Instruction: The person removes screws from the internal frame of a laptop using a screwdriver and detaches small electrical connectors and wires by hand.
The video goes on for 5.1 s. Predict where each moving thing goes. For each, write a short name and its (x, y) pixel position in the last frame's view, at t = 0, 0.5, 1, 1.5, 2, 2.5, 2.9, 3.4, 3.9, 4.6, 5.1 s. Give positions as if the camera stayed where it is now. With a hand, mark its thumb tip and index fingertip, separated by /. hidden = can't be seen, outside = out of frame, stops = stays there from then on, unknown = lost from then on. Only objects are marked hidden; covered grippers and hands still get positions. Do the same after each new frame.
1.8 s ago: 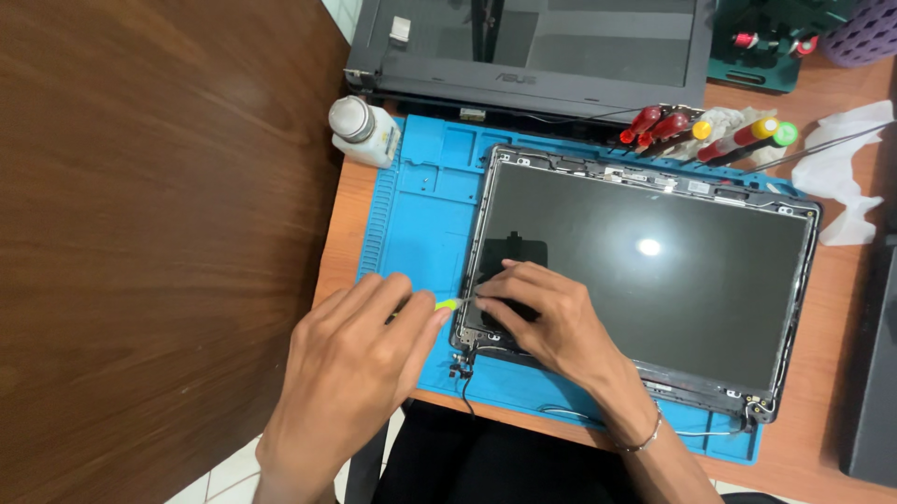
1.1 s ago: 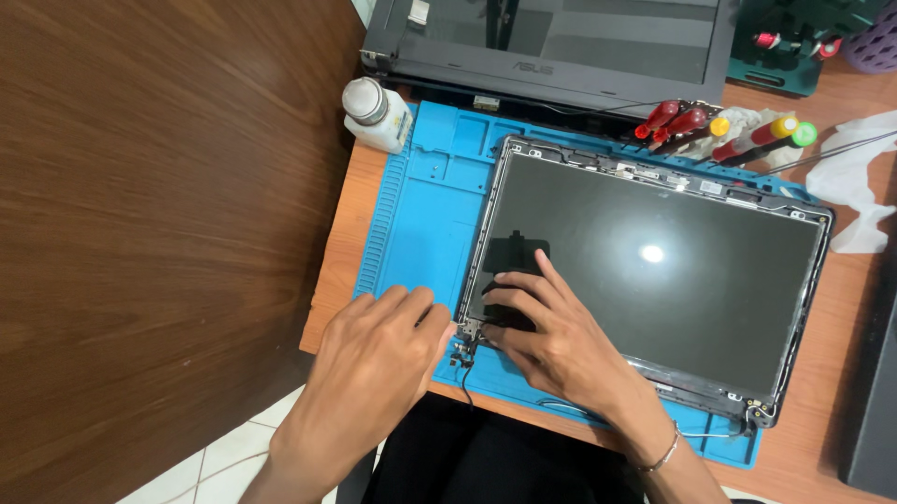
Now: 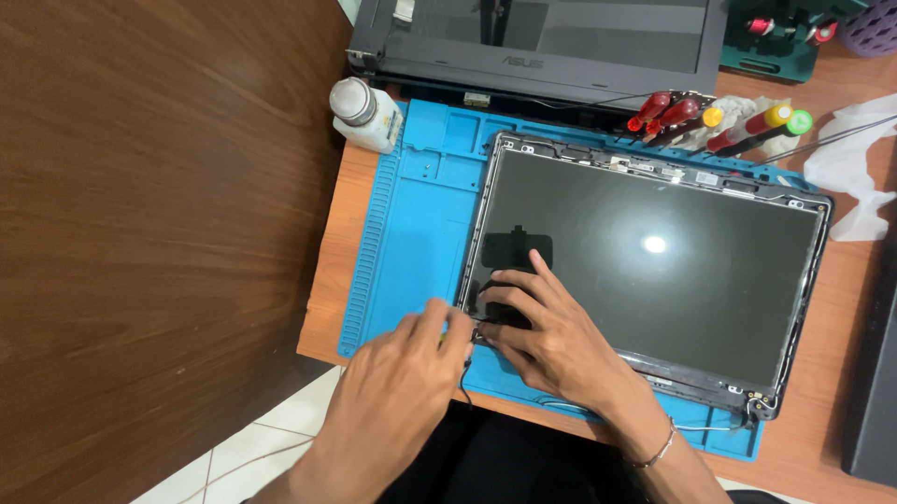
lime-green precision screwdriver: (443, 337) (452, 330) (452, 337) (451, 344) (454, 341) (457, 338) (458, 335) hidden hidden (403, 245) (417, 197)
left hand: (466, 349)/(452, 330) (437, 357)/(440, 341) (445, 355)/(428, 359) (439, 356)/(445, 343) (456, 348)/(428, 357) (437, 358)/(451, 337) (433, 352)/(452, 337) (431, 357)/(438, 345) (432, 363)/(444, 344) (403, 250)/(395, 245) (413, 202)/(408, 197)
right hand: (495, 349)/(489, 340) (495, 346)/(484, 338) (497, 348)/(488, 339) (497, 348)/(487, 338) (497, 348)/(485, 338) (498, 350)/(488, 339) (500, 349)/(492, 341) (497, 348)/(483, 339) (496, 348)/(484, 338) (501, 303)/(492, 276) (500, 253)/(493, 210)

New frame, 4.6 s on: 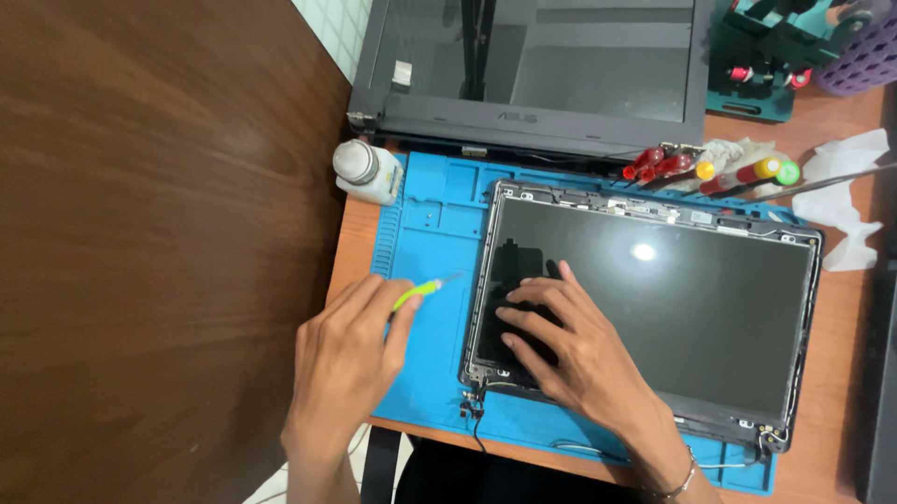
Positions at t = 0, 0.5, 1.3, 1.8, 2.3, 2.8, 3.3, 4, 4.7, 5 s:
lime-green precision screwdriver: (413, 294) (424, 243) (440, 323) (450, 351) (456, 365) (458, 388) (466, 381) (473, 397) stops
left hand: (414, 299)/(405, 294) (419, 249)/(414, 243) (427, 327)/(420, 321) (439, 357)/(431, 351) (446, 370)/(436, 365) (454, 398)/(429, 410) (461, 391)/(439, 402) (460, 414)/(468, 399) (459, 416)/(472, 395) (462, 409)/(461, 406)
right hand: (511, 343)/(501, 316) (507, 293)/(499, 251) (500, 326)/(498, 299) (510, 343)/(508, 325) (516, 348)/(514, 336) (507, 388)/(501, 369) stops

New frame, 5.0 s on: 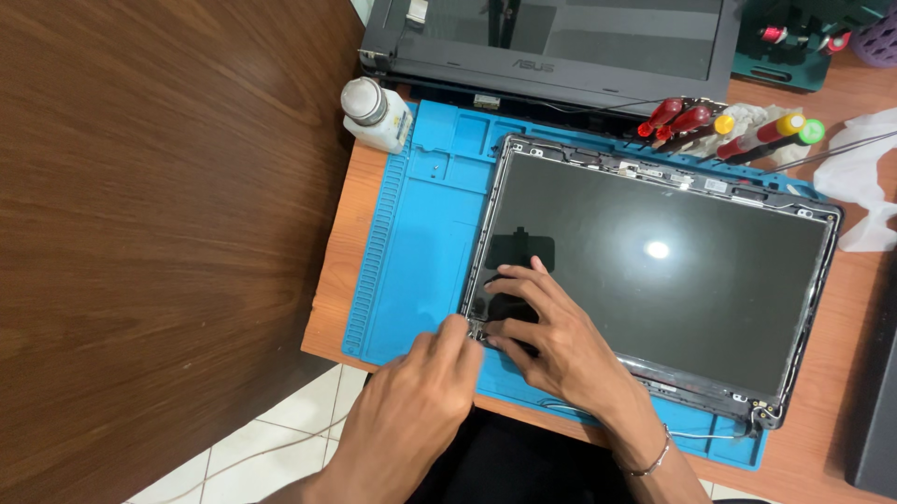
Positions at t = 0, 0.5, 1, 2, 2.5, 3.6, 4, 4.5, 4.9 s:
lime-green precision screwdriver: (460, 351) (454, 350) (448, 349) (407, 236) (410, 202) (381, 202) (399, 237) (424, 277) (438, 298)
left hand: (447, 365)/(446, 361) (446, 369)/(460, 352) (432, 371)/(449, 346) (401, 252)/(391, 233) (407, 217)/(400, 202) (376, 210)/(371, 201) (390, 250)/(385, 233) (415, 291)/(409, 271) (431, 314)/(424, 292)

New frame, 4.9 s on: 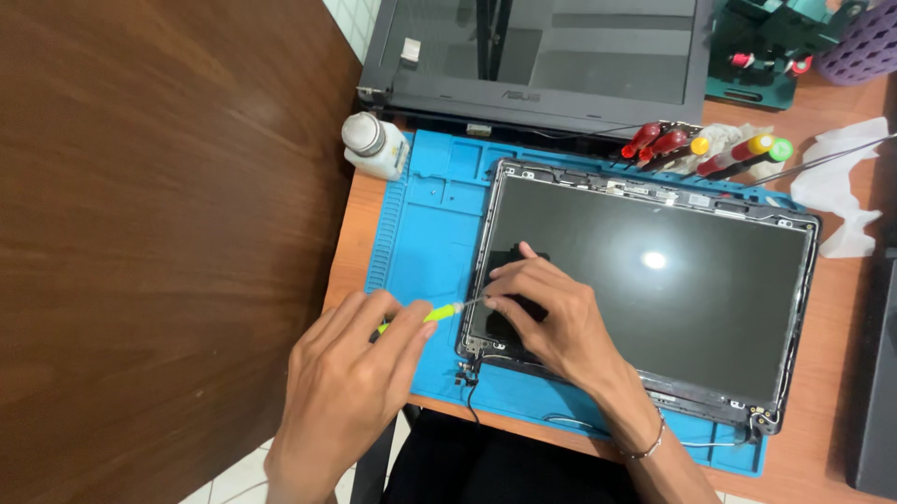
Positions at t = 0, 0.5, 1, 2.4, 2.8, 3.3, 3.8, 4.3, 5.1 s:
lime-green precision screwdriver: (436, 315) (451, 358) (456, 353) (402, 275) (400, 232) (388, 225) (462, 249) (458, 249) (477, 260)
laptop screen assembly with exposed frame: (639, 291) (639, 291) (639, 291) (639, 291) (639, 291) (639, 291) (631, 300) (634, 300) (657, 322)
left hand: (430, 330)/(423, 310) (443, 371)/(430, 375) (449, 367)/(437, 370) (394, 285)/(387, 273) (394, 243)/(390, 227) (384, 233)/(379, 220) (438, 257)/(451, 273) (431, 258)/(461, 270) (450, 265)/(477, 281)
right hand: (491, 303)/(489, 290) (499, 356)/(493, 350) (498, 357)/(493, 352) (487, 300)/(485, 268) (448, 264)/(454, 206) (461, 257)/(467, 199) (590, 234)/(619, 181) (595, 226)/(622, 177) (611, 235)/(640, 192)

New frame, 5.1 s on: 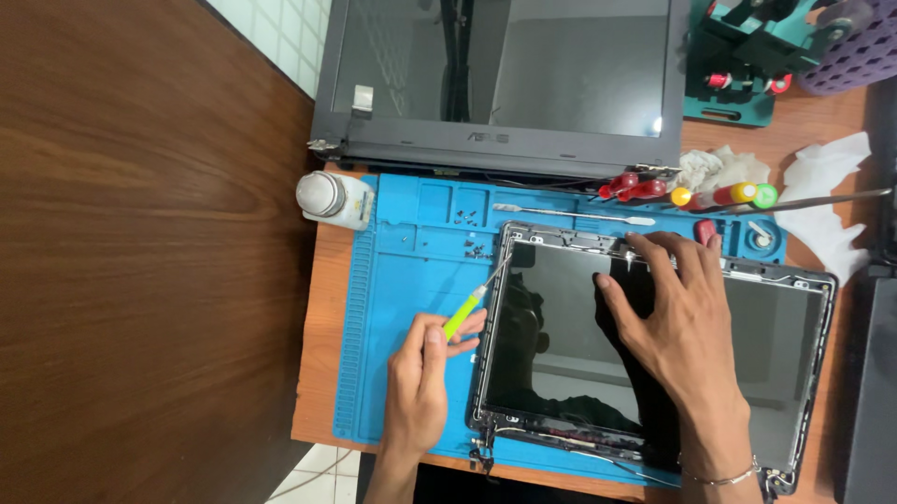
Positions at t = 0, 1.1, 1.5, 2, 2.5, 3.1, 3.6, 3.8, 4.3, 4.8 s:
lime-green precision screwdriver: (462, 312) (409, 327) (414, 333) (413, 361) (391, 347) (376, 315) (409, 288) (414, 282) (410, 318) (417, 340)
tiny black screw: hidden (469, 308) (467, 309) (489, 342) hidden hidden hidden hidden hidden hidden
tiny black screw: hidden hidden hidden hidden hidden hidden hidden hidden (482, 287) (488, 312)
left hand: (434, 323)/(464, 333) (393, 321)/(399, 320) (402, 326)/(405, 330) (384, 353)/(396, 359) (369, 344)/(379, 345) (359, 316)/(366, 313) (397, 291)/(399, 285) (402, 284)/(402, 280) (387, 318)/(396, 317) (396, 339)/(405, 337)
right hand: (602, 280)/(631, 234) (523, 294)/(529, 251) (522, 302)/(523, 266) (485, 354)/(486, 339) (485, 327)/(481, 309) (451, 286)/(441, 266) (499, 280)/(502, 251) (502, 280)/(505, 252) (482, 308)/(487, 276) (491, 319)/(488, 306)

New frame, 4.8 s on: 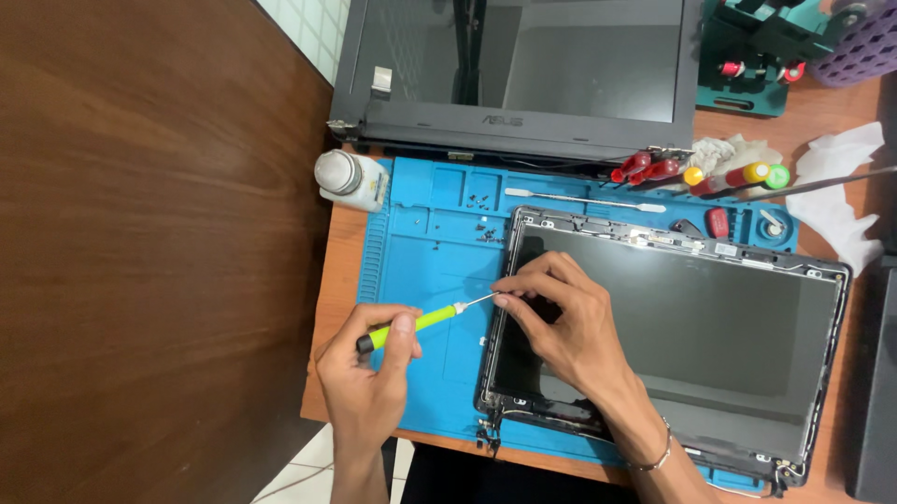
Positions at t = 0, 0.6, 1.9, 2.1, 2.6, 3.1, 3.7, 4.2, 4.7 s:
lime-green precision screwdriver: (428, 319) (445, 399) (481, 418) (466, 415) (393, 296) (400, 276) (426, 257) (441, 257) (443, 253)
tiny black screw: (498, 293) hidden hidden hidden (445, 268) hidden hidden hidden hidden
left hand: (406, 317)/(415, 316) (458, 397)/(442, 397) (481, 430)/(461, 436) (463, 426)/(447, 427) (388, 307)/(388, 285) (389, 289)/(392, 268) (415, 269)/(418, 251) (431, 269)/(433, 250) (436, 263)/(437, 247)
right hand: (500, 301)/(497, 288) (504, 376)/(491, 332) (510, 397)/(502, 354) (510, 383)/(504, 342) (471, 328)/(470, 277) (449, 310)/(452, 253) (487, 298)/(486, 256) (507, 291)/(507, 253) (512, 289)/(511, 253)

